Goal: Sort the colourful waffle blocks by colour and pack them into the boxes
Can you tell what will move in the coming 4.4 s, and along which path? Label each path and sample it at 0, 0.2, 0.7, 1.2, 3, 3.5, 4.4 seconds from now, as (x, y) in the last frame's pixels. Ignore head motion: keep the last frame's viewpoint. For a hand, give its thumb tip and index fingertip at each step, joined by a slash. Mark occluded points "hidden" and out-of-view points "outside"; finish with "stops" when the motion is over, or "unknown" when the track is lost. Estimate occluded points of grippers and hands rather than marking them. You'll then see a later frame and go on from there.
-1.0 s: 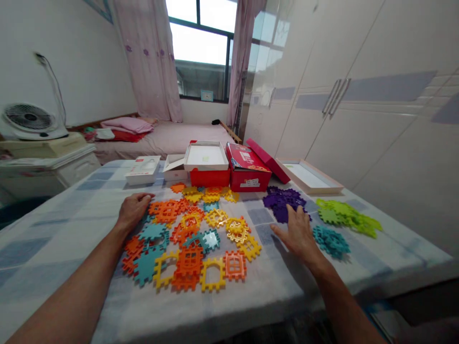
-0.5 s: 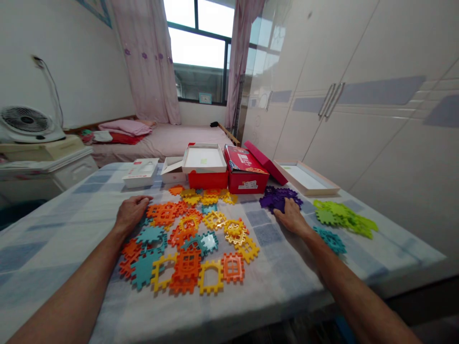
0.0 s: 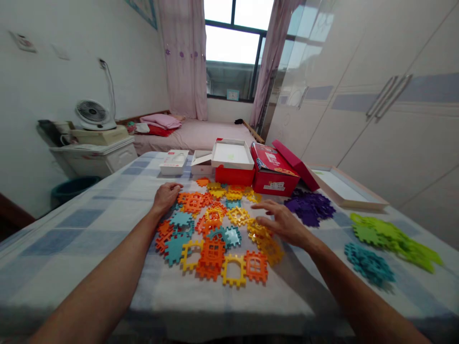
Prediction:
teal waffle block: (233, 204) (233, 204) (232, 205) (240, 191) (217, 186) (211, 183) (344, 233)
right hand: (259, 215)/(253, 208) (237, 219)/(231, 216) (231, 206)/(239, 203) (241, 194)/(240, 195) (215, 188)/(218, 191) (212, 188)/(212, 185) (354, 240)/(340, 226)

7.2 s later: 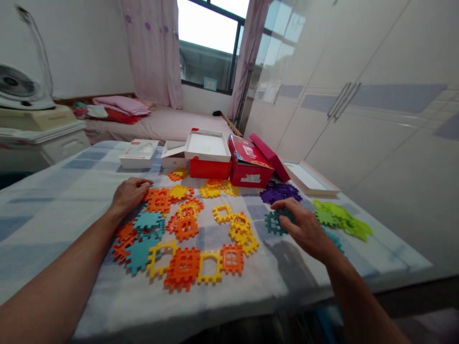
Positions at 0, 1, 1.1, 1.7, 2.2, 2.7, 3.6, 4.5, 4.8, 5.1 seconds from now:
bunch of solid teal waffle blocks: (143, 244) (143, 244) (143, 244) (151, 230) (179, 197) (245, 185) (298, 231) hidden hidden hidden
left hand: (147, 184)/(150, 184) (142, 181)/(150, 178) (143, 181)/(151, 178) (143, 182)/(151, 179) (143, 182)/(151, 179) (144, 183)/(150, 180) (142, 182)/(150, 180) (123, 167)/(138, 169) stops
right hand: (282, 217)/(271, 211) (125, 281)/(127, 222) (127, 272)/(130, 222) (145, 249)/(142, 219) (177, 198)/(181, 201) (247, 185)/(248, 183) (285, 214)/(285, 206) (149, 200)/(156, 200) (152, 208)/(144, 195) (141, 208)/(135, 193)

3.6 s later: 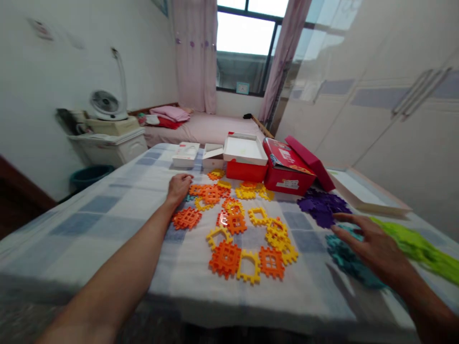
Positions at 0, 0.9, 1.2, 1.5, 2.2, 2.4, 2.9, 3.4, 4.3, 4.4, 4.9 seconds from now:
teal waffle block: (190, 199) (190, 199) (190, 199) (190, 194) (383, 259) (382, 262) hidden hidden hidden hidden hidden
yellow square-frame waffle block: (258, 217) (258, 217) (258, 217) (258, 217) (258, 217) (258, 217) (258, 217) (258, 217) (248, 215) stops
yellow window waffle blocks: (277, 233) (277, 233) (277, 233) (277, 233) (277, 233) (277, 233) (277, 233) (277, 233) (261, 230) stops
left hand: (188, 179)/(192, 178) (176, 165)/(186, 168) (175, 166)/(188, 169) (176, 166)/(188, 169) (178, 166)/(190, 172) (177, 166)/(190, 172) (207, 178)/(208, 180) unknown
right hand: (330, 225)/(330, 217) (194, 195)/(198, 195) (195, 202)/(189, 190) (189, 201)/(184, 188) (373, 251)/(380, 240) (376, 255)/(384, 247) (317, 265)/(317, 248) (308, 267)/(308, 251) (261, 233)/(263, 213) (256, 216)/(256, 200) (258, 195)/(250, 186)

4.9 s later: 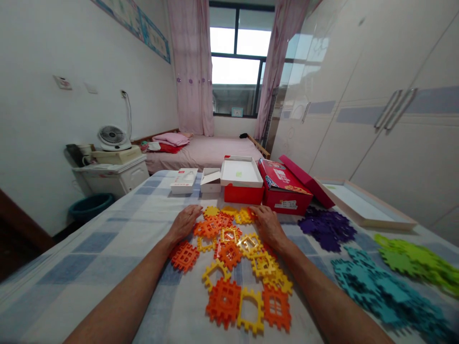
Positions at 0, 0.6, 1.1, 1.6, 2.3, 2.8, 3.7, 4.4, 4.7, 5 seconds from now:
yellow window waffle blocks: (263, 265) (263, 265) (263, 265) (263, 265) (263, 265) (265, 265) (254, 244) (270, 230) stops
orange arch waffle block: hidden (251, 211) (198, 280) stops
right hand: (258, 220)/(249, 210) (256, 213)/(251, 209) (270, 237)/(265, 232) (279, 243)/(274, 235) (258, 254)/(265, 246) (265, 270)/(271, 261) (246, 253)/(248, 239) (279, 270)/(271, 254) (286, 281)/(281, 272) (284, 277)/(276, 269)

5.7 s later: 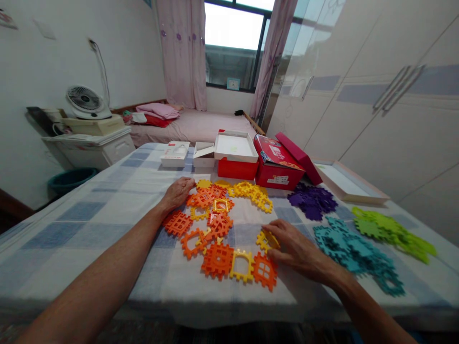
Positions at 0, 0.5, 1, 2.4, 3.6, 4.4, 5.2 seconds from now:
yellow open waffle block: (268, 241) (268, 195) hidden hidden hidden hidden hidden
left hand: (193, 180)/(196, 188) (193, 180)/(196, 188) (194, 180)/(197, 189) (198, 191)/(203, 188) (204, 185)/(206, 177) (200, 190)/(205, 185) (195, 188)/(203, 188)
right hand: (271, 248)/(260, 229) (270, 196)/(269, 189) (223, 210)/(224, 201) (227, 180)/(223, 179) (205, 190)/(197, 178) (261, 185)/(256, 180) (203, 215)/(196, 214)

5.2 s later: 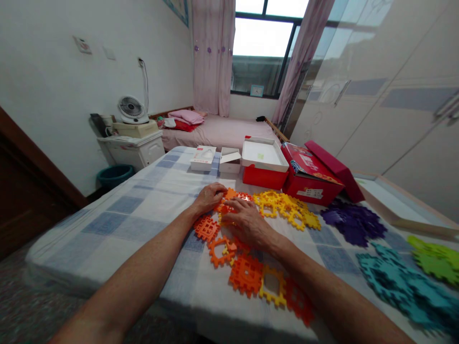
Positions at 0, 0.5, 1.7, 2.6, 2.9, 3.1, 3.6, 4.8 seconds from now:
yellow frame waffle block: (226, 219) (226, 218) (261, 203) hidden hidden hidden hidden hidden
orange window waffle block: (246, 236) (246, 236) (246, 236) (246, 236) (244, 236) (241, 217) (232, 204) (232, 211)
right hand: (231, 221)/(223, 220) (232, 225)/(229, 226) (274, 210)/(266, 208) (298, 234)/(289, 222) (256, 248)/(237, 238) (249, 237)/(237, 229) (246, 209)/(236, 195) (279, 266)/(273, 244)

